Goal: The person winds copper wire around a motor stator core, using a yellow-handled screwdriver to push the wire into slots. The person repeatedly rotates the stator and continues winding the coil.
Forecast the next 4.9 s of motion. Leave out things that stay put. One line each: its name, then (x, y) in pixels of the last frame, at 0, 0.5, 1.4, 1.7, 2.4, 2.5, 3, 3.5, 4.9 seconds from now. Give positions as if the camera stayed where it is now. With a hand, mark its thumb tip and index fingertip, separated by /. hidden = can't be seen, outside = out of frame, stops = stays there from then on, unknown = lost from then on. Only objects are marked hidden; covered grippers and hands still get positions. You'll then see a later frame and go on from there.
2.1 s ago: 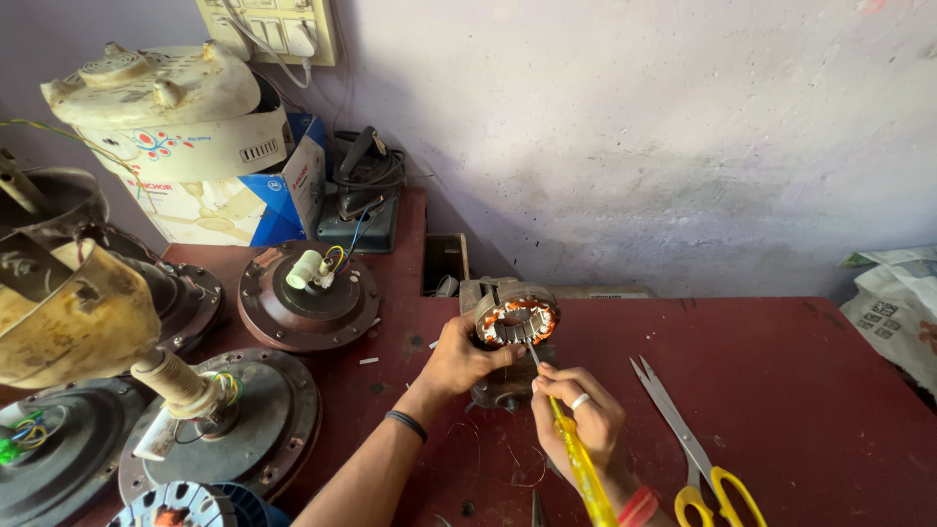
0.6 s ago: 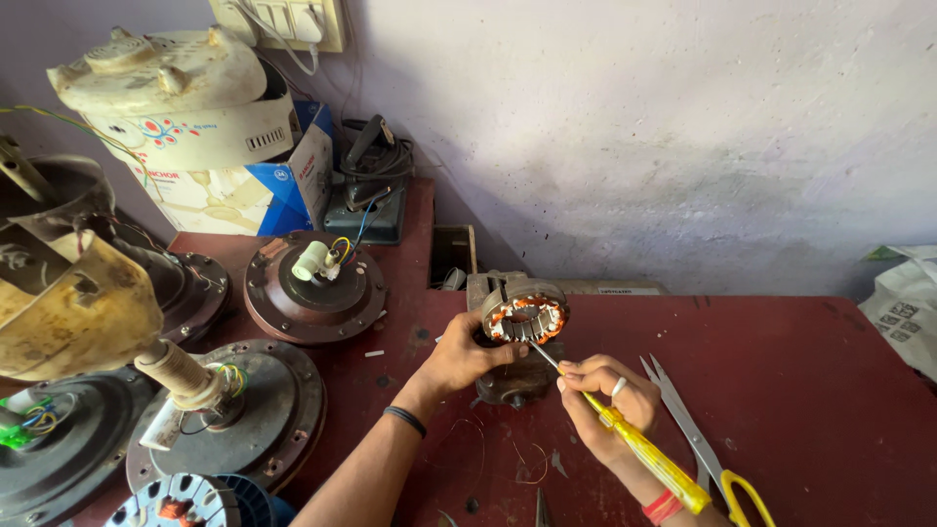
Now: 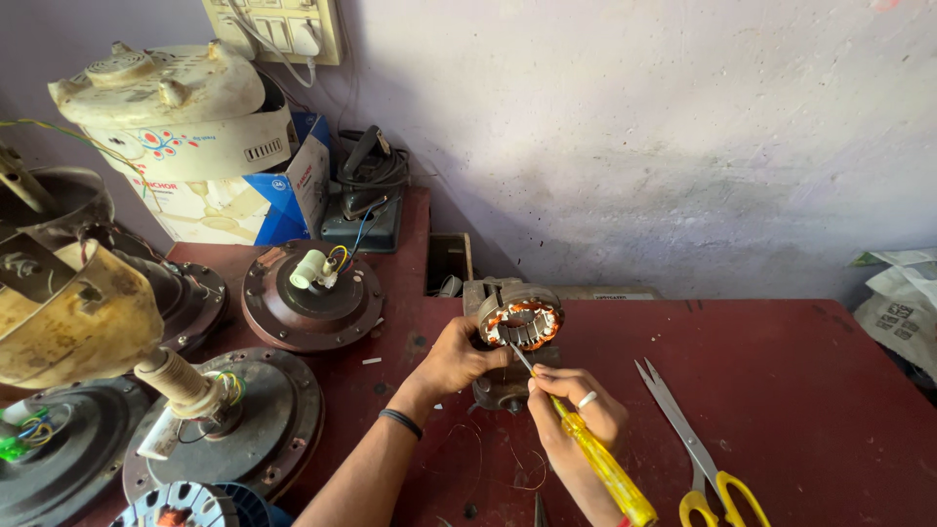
yellow-handled screwdriver: (580, 433) (541, 435) (543, 430) (591, 438) (599, 427) (629, 412) (640, 227) (555, 220) (513, 228)
right hand: (532, 383)/(541, 381) (512, 381)/(519, 383) (511, 371)/(519, 374) (543, 388)/(550, 392) (550, 378)/(561, 382) (570, 374)/(573, 376) (599, 250)/(590, 253) (534, 239)/(537, 247) (504, 280)/(517, 275)

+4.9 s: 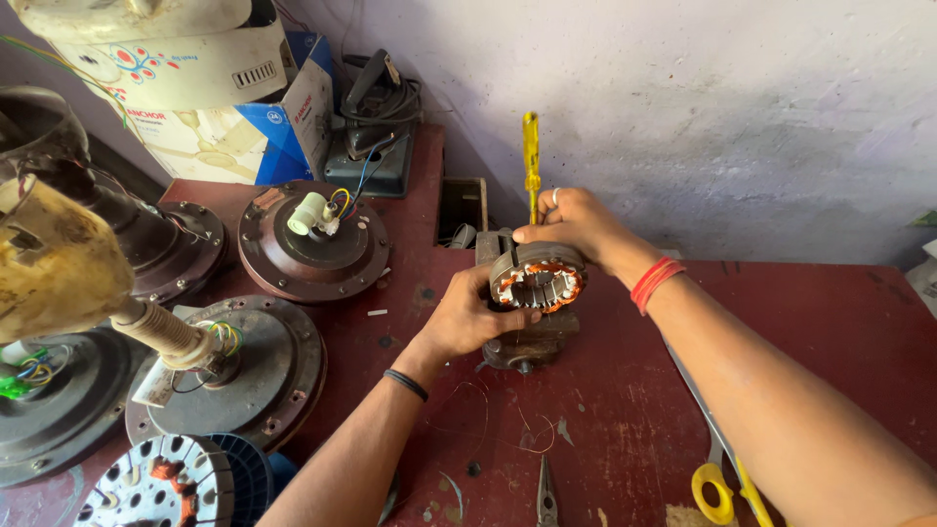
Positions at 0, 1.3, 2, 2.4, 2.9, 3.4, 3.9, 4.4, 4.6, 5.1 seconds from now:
yellow-handled screwdriver: (533, 179) (622, 440) (592, 412) (594, 410) (586, 389) (750, 470) (649, 433) (648, 411) (643, 397) (694, 509)
ring-shaped motor stator with copper coils: (537, 281) (539, 281) (538, 282) (538, 284) (537, 284) (535, 287) (545, 301) (551, 298) (551, 298) (540, 291)
thin copper wire strand: (527, 436) (527, 436) (527, 436) (527, 436) (527, 436) (527, 436) (527, 436) (527, 436) (507, 361) (504, 383)
left hand: (535, 322)/(533, 291) (538, 323)/(541, 284) (538, 322)/(541, 285) (538, 322)/(542, 287) (538, 324)/(539, 289) (536, 327)/(540, 294) (548, 340)/(545, 302) (530, 369)/(490, 352) (537, 392)/(511, 403) (511, 450)/(518, 448)
right hand: (519, 238)/(534, 233) (559, 354)/(575, 357) (552, 348)/(566, 358) (551, 347)/(562, 356) (544, 330)/(557, 348) (618, 400)/(625, 395) (592, 415)/(606, 397) (590, 410)/(601, 408) (585, 405)/(589, 397) (524, 359)/(521, 325)

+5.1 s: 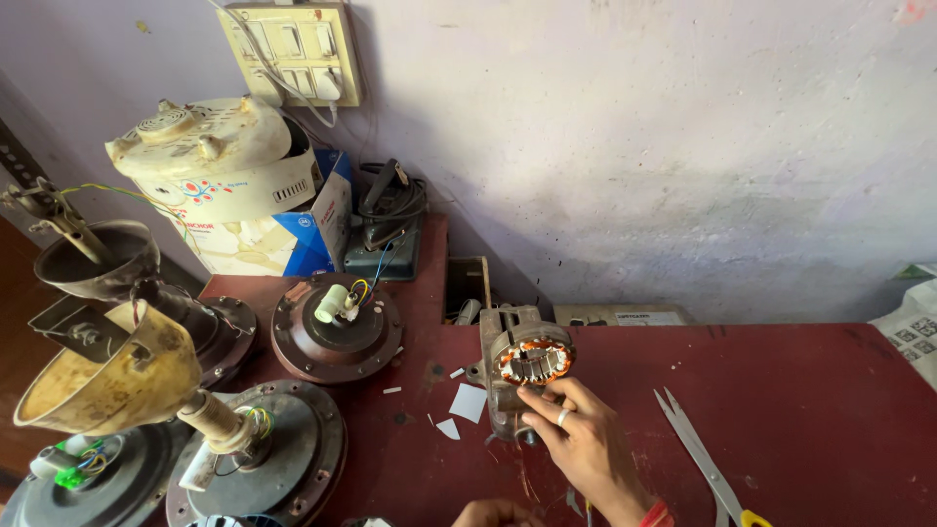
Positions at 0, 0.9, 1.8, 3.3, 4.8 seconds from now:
thin copper wire strand: (518, 446) (527, 422) (527, 382) (524, 382) (525, 395)
left hand: (528, 513)/(534, 511) (557, 469)/(568, 480) (532, 384)/(521, 407) (529, 381)/(519, 405) (524, 401)/(537, 426)
right hand: (526, 420)/(521, 389) (532, 402)/(533, 394) (596, 343)/(593, 325) (542, 383)/(529, 352) (540, 394)/(528, 355)

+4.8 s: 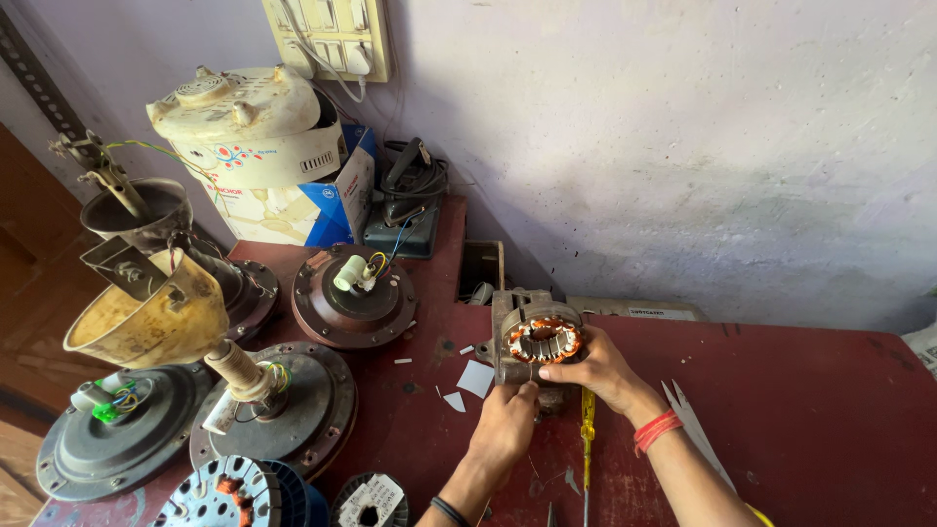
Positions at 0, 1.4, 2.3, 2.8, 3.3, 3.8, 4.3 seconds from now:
thin copper wire strand: (531, 378) (529, 415) (533, 407) (534, 389) (534, 408) (525, 424) (522, 421)
left hand: (529, 381)/(541, 406) (535, 368)/(521, 398) (527, 484)/(507, 497) (533, 411)/(541, 432) (513, 465)/(521, 474) (526, 378)/(529, 332) (514, 382)/(519, 346)

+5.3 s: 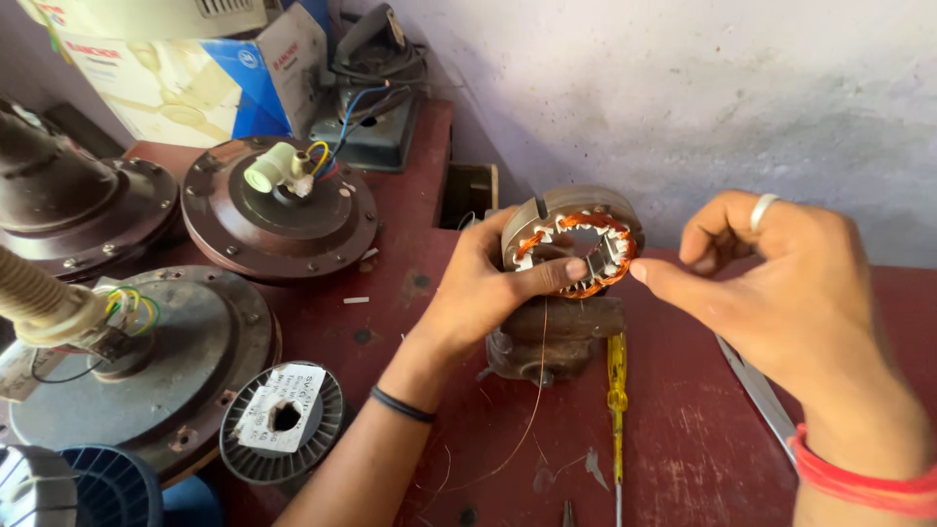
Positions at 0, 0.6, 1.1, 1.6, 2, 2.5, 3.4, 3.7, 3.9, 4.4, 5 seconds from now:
thin copper wire strand: (542, 366) (565, 373) (552, 355) (577, 335) (599, 303) (558, 293) (578, 275) (574, 290) (567, 295) (569, 278) (566, 272)
left hand: (581, 273)/(573, 229) (561, 293)/(580, 236) (571, 294)/(587, 244) (571, 297)/(582, 255) (585, 298)/(596, 243) (574, 308)/(546, 340) (574, 271)/(565, 344) (583, 293)/(551, 367) (578, 314)/(542, 382) (571, 284)/(543, 363) (566, 271)/(545, 358)
right hand: (638, 278)/(670, 261) (573, 349)/(553, 318) (577, 331)/(538, 315) (588, 366)/(579, 357) (628, 322)/(642, 322) (593, 284)/(587, 267) (687, 222)/(580, 231) (622, 263)/(580, 245) (586, 286)/(566, 248) (585, 288)/(562, 252) (599, 286)/(563, 245)

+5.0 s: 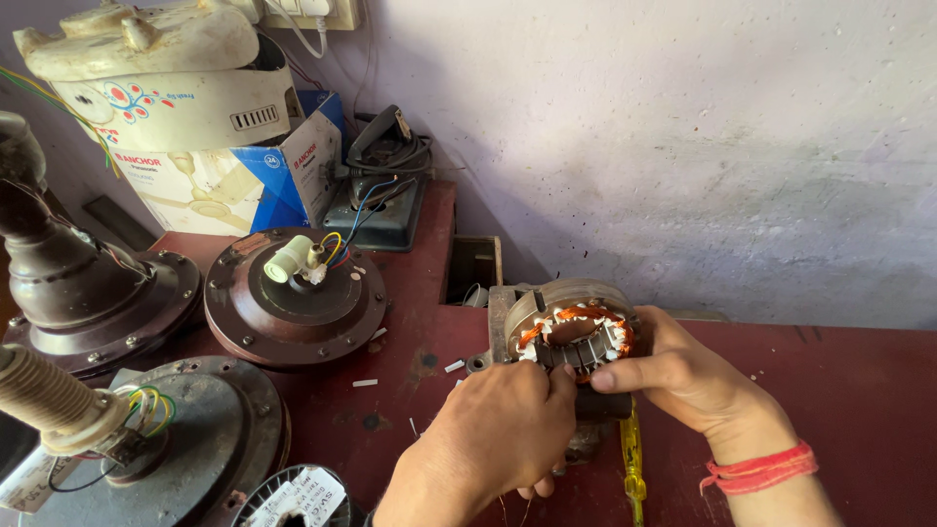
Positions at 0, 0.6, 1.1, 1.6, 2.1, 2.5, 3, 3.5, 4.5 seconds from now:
thin copper wire strand: (565, 373) (570, 382) (545, 430) (551, 430) (546, 439) (547, 437) (544, 438) (548, 433) (550, 400)
left hand: (566, 371)/(550, 461) (568, 390)/(548, 472) (550, 391)/(498, 334) (560, 387)/(540, 342) (565, 367)/(546, 338) (559, 379)/(546, 338) (561, 387)/(546, 338) (563, 389)/(532, 322) (546, 424)/(518, 426)
right hand: (599, 381)/(562, 334) (584, 380)/(558, 338) (595, 391)/(561, 330) (592, 372)/(569, 323) (589, 381)/(569, 342) (585, 390)/(557, 326) (592, 371)/(570, 318) (593, 370)/(578, 323) (589, 390)/(567, 337)

